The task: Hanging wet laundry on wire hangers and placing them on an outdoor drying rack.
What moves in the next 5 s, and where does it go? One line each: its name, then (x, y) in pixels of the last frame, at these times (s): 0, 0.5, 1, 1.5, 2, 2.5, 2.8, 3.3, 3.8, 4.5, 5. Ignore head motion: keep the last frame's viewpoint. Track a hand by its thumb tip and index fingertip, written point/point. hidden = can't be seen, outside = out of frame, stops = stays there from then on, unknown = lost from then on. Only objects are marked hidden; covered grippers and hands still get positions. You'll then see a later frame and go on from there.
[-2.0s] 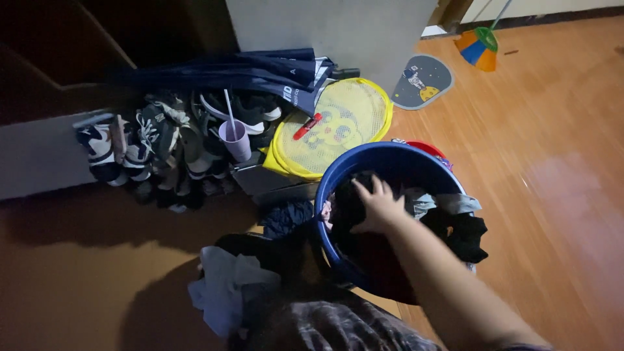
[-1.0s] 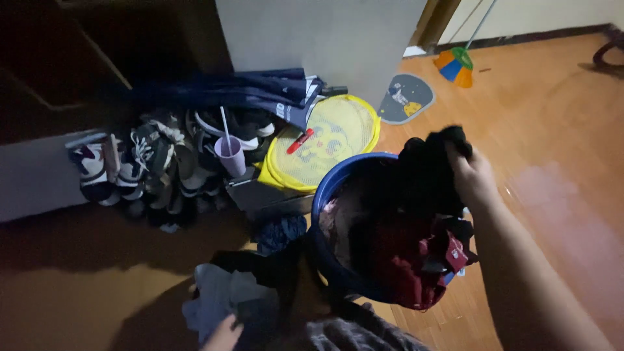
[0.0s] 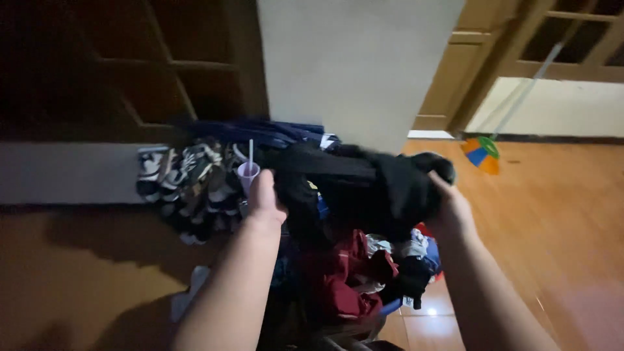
black shirt with white lettering: (353, 190) (242, 300) outside outside outside hidden outside hidden outside outside outside
left hand: (294, 178)/(292, 170) (157, 311)/(178, 294) outside unknown
right hand: (428, 168)/(425, 164) (281, 246)/(285, 217) outside outside outside unknown

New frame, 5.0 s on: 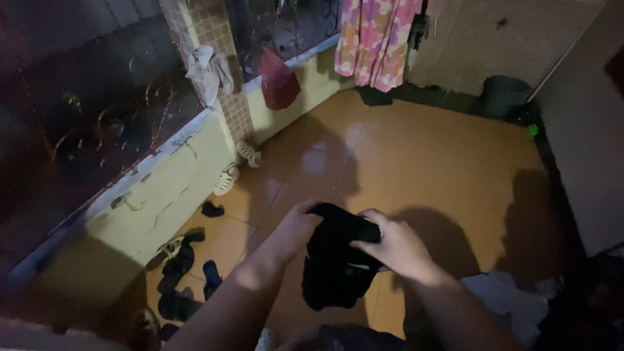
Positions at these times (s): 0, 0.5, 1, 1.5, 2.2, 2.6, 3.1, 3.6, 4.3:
black shirt with white lettering: (339, 253) (339, 271) (316, 265) (242, 253) (88, 273) (55, 286) (82, 282) (159, 257) (188, 265)
left hand: (330, 216)/(334, 205) (322, 236)/(326, 228) (299, 233)/(306, 222) (235, 237)/(229, 223) (66, 247)/(70, 241) (23, 279)/(29, 270) (50, 287)/(37, 281) (135, 259)/(121, 255) (150, 260)/(157, 253)
right hand: (357, 239)/(358, 217) (352, 256)/(346, 232) (334, 239)/(326, 216) (251, 226)/(239, 200) (114, 230)/(104, 206) (13, 256)/(17, 242) (67, 250)/(63, 247) (156, 225)/(155, 213) (188, 245)/(158, 227)

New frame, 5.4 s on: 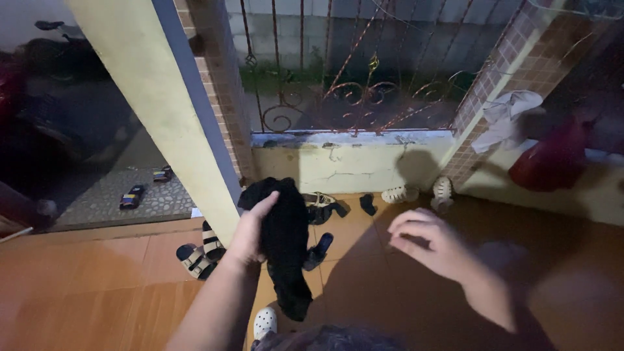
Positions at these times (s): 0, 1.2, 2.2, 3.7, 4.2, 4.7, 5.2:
black shirt with white lettering: (283, 239) (318, 240) (342, 248) (351, 255) (297, 256) (214, 274) (161, 297)
left hand: (290, 186)/(288, 194) (317, 224)/(316, 226) (336, 257)/(332, 237) (333, 223)/(340, 219) (252, 243)/(261, 230) (179, 274)/(185, 253) (126, 283)/(131, 253)
right hand: (390, 237)/(393, 240) (399, 208)/(391, 197) (366, 224)/(381, 231) (365, 242)/(371, 215) (310, 240)/(293, 208) (233, 258)/(238, 228) (163, 281)/(163, 244)

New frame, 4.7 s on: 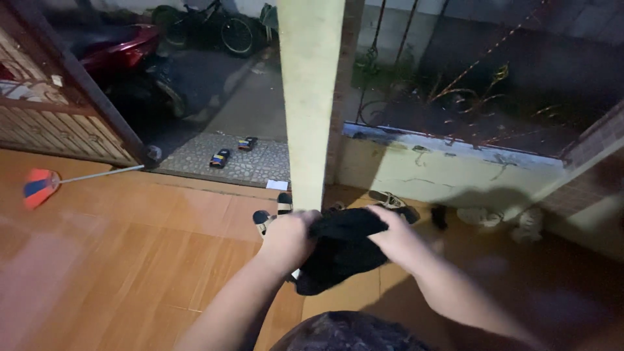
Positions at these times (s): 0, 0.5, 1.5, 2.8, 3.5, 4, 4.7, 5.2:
black shirt with white lettering: (341, 247) (294, 254) (267, 255) (264, 267) (261, 272) (263, 271) (273, 270) (269, 267)
left hand: (313, 238)/(319, 222) (267, 234)/(273, 210) (258, 239)/(265, 223) (254, 240)/(262, 216) (258, 246)/(264, 227) (253, 241)/(260, 221) (267, 245)/(268, 232) (254, 232)/(283, 231)
right hand: (361, 237)/(364, 212) (306, 241)/(305, 210) (271, 248)/(278, 214) (261, 257)/(275, 222) (278, 253)/(280, 219) (271, 259)/(288, 233) (277, 257)/(278, 245) (299, 220)/(300, 204)

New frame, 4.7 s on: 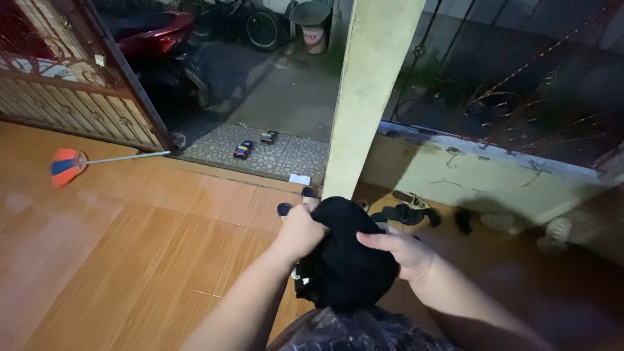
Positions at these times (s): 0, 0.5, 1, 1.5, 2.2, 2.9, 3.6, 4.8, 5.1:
black shirt with white lettering: (345, 253) (348, 248) (329, 212) (342, 209) (360, 245) (341, 252) (326, 270) (417, 215) (457, 216)
left hand: (330, 230)/(329, 217) (334, 214)/(356, 215) (306, 190)/(303, 186) (357, 173)/(338, 174) (391, 190)/(380, 164) (309, 252)/(294, 244) (278, 330)/(270, 321) (371, 232)/(354, 219) (395, 173)/(400, 169)
right hand: (354, 240)/(349, 229) (371, 206)/(370, 190) (528, 176)/(523, 183) (363, 221)/(372, 207) (364, 226)/(371, 185) (398, 259)/(397, 263) (340, 300)/(341, 298) (449, 196)/(443, 196) (523, 245)/(531, 247)

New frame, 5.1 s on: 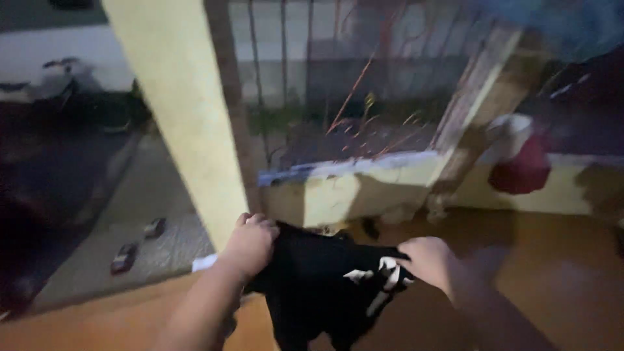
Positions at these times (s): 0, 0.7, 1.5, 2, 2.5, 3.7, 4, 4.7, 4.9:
black shirt with white lettering: (327, 283) (449, 185) (441, 108) (418, 114) (415, 151) (425, 209) (433, 213) (485, 222) (518, 200)
purple wire hanger: hidden hidden outside (456, 66) (430, 140) (432, 203) (450, 209) (521, 220) (584, 224)
left hand: (268, 248)/(271, 240) (416, 144)/(407, 141) (440, 48)/(426, 44) (401, 45)/(395, 32) (395, 118)/(400, 117) (362, 210)/(375, 201) (380, 202)/(391, 199) (433, 171)/(433, 172) (441, 190)/(441, 192)
right hand: (400, 262)/(407, 260) (499, 149)/(499, 148) outside (518, 111)/(509, 109) (462, 147)/(445, 151) (432, 201)/(452, 209) (439, 211)/(463, 217) (512, 223)/(515, 232) (558, 216)/(574, 235)

